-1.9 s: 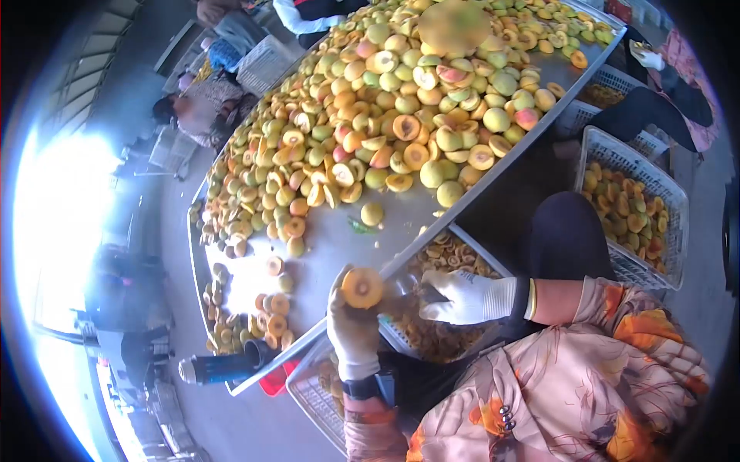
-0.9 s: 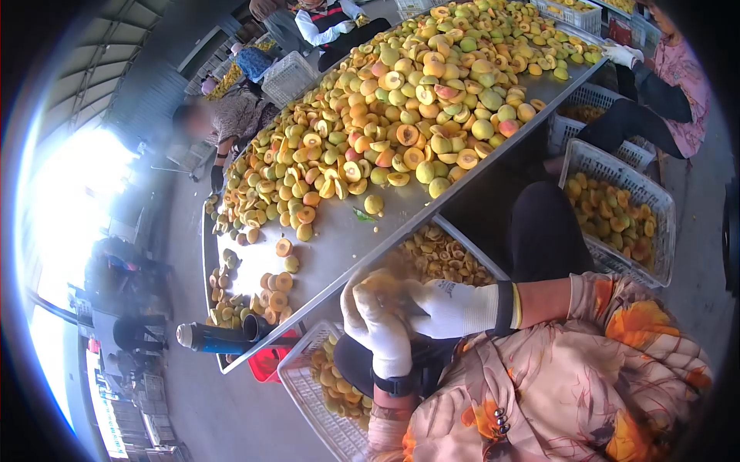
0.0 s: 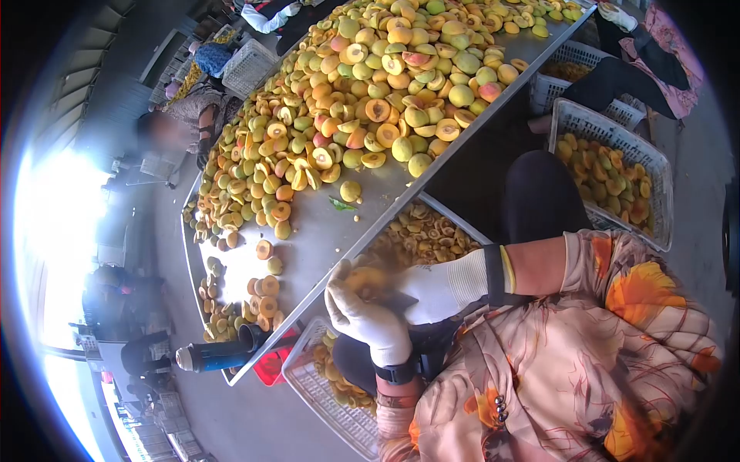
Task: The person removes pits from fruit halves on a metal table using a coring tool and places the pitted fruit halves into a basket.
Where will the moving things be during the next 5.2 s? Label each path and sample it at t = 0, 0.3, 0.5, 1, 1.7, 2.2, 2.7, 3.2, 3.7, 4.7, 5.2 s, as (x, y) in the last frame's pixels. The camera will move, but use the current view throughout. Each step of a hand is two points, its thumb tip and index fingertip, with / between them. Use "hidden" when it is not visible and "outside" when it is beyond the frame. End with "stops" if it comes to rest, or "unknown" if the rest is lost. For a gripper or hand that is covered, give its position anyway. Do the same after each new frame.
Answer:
metal coring tool: (391, 297) (391, 291) (389, 292) (394, 289) (394, 295) (423, 262) (417, 252) (404, 267) (384, 289) (384, 294) (389, 279)
yellow peach half: (365, 283) (363, 276) (365, 274) (375, 266) (376, 283) hidden hidden hidden hidden hidden hidden
yellow peach half: (350, 191) (350, 191) (350, 191) (350, 191) (350, 191) (350, 191) (349, 185) (334, 238) (353, 287) (354, 284) (359, 263)
left hand: (331, 285)/(345, 264) (325, 277)/(340, 257) (327, 271)/(345, 255) (349, 258)/(362, 249) (337, 275)/(364, 261) (295, 330)/(285, 325) (359, 196)/(344, 177) (309, 241)/(326, 215) (327, 287)/(342, 262) (321, 278)/(343, 260) (319, 253)/(354, 238)
right hand: (397, 315)/(374, 305) (394, 305)/(377, 298) (398, 305)/(384, 299) (411, 306)/(388, 297) (430, 325)/(432, 322) (444, 265)/(438, 259) (432, 262)/(434, 249) (481, 241)/(464, 225) (395, 307)/(390, 282) (399, 324)/(381, 308) (402, 305)/(403, 305)

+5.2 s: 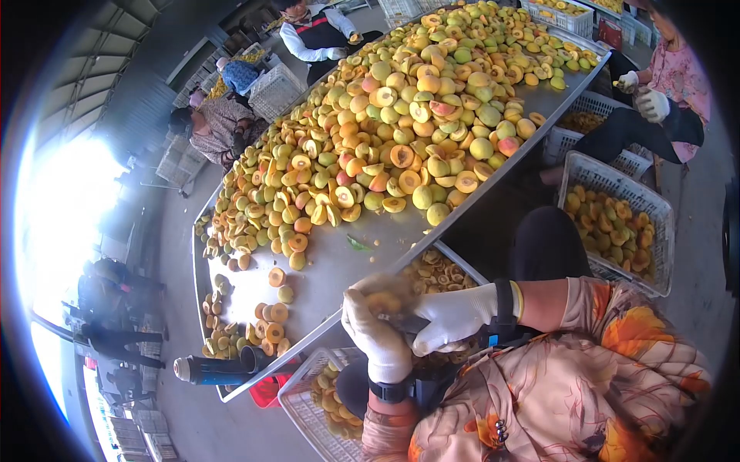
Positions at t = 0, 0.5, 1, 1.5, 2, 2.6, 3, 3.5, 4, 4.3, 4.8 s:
metal coring tool: (406, 321) (402, 320) (421, 311) (424, 309) (389, 287) (412, 318) (419, 317) (427, 309) (427, 301) (423, 295) (404, 322)
yellow peach half: (297, 261) (297, 261) (297, 261) (299, 258) (345, 274) (381, 307) (395, 296) hidden hidden hidden hidden
orange peach half: (298, 243) (298, 243) (298, 243) (298, 243) (298, 243) (298, 243) (298, 243) (298, 243) (300, 244) (316, 254) (373, 314)
left hand: (347, 293)/(379, 282) (345, 296)/(384, 285) (303, 346)/(292, 341) (308, 261)/(292, 256) (340, 292)/(336, 253) (361, 300)/(372, 282) (363, 287)/(381, 270) (309, 359)/(292, 353) (307, 246)/(293, 246) (317, 254)/(311, 248) (351, 308)/(363, 287)
right hand: (416, 345)/(417, 345) (430, 348)/(432, 347) (435, 313)/(434, 304) (443, 312)/(438, 307) (401, 306)/(394, 286) (416, 334)/(400, 309) (434, 348)/(431, 347) (444, 319)/(437, 308) (442, 309)/(436, 304) (438, 304)/(434, 296) (409, 340)/(401, 317)

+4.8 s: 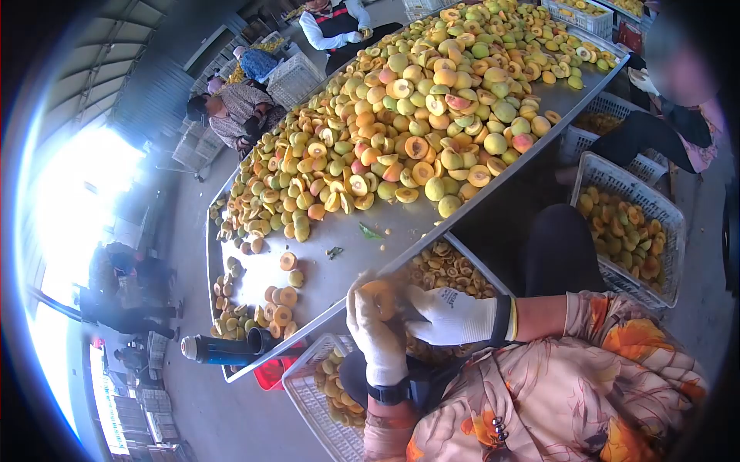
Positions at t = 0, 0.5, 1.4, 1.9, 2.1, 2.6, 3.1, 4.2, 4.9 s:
metal coring tool: (407, 310) (417, 343) (405, 323) (423, 315) (420, 308) (398, 290) (426, 320) (417, 310) (419, 310)
orange peach half: (377, 299) (389, 329) (331, 341) hidden hidden hidden hidden hidden hidden
orange peach half: (288, 261) (288, 261) (288, 261) (287, 260) (293, 258) (354, 274) (398, 306) (398, 287) (404, 282)
left hand: (355, 292)/(369, 273) (366, 327)/(382, 306) (312, 327)/(327, 321) (287, 264)/(269, 263) (302, 258)/(286, 257) (334, 265)/(345, 254) (385, 316)/(375, 287) (372, 284)/(382, 269) (376, 275)/(391, 259)
right hand: (410, 328)/(405, 305) (415, 361)/(393, 338) (424, 348)/(421, 341) (435, 324)/(434, 315) (434, 318)/(434, 309) (407, 306)/(405, 289) (420, 326)/(413, 307) (422, 337)/(406, 324) (429, 339)/(410, 323)

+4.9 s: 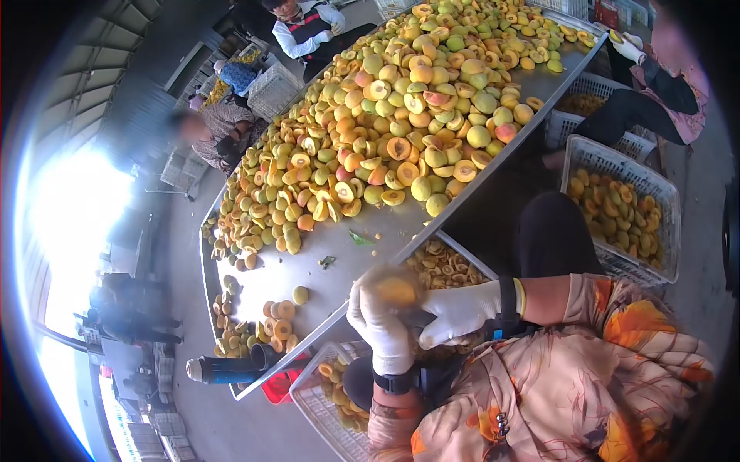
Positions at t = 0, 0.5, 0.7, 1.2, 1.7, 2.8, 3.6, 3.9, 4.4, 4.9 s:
metal coring tool: (414, 314) (406, 325) (429, 310) (433, 300) (400, 277) (397, 319) (404, 312) (409, 306) (407, 314) (408, 313)
orange peach half: (394, 290) (333, 330) hidden hidden hidden hidden hidden hidden hidden hidden
yellow peach half: (320, 211) (320, 211) (320, 211) (318, 208) (324, 249) (368, 310) (379, 300) (385, 289) (383, 296) (372, 302)
left hand: (364, 286)/(379, 267) (302, 326)/(321, 310) (307, 359)/(298, 359) (322, 207)/(312, 213) (310, 244)/(319, 235) (337, 306)/(353, 288) (348, 291)/(369, 279) (359, 279)/(376, 270) (355, 286)/(374, 275) (345, 287)/(378, 279)
right hand: (427, 343)/(407, 328) (430, 346)/(427, 342) (452, 314)/(450, 306) (443, 301)/(450, 301) (408, 290)/(411, 277) (403, 335)/(402, 320) (409, 328)/(404, 314) (415, 326)/(401, 310) (408, 322)/(395, 312) (414, 337)/(402, 329)

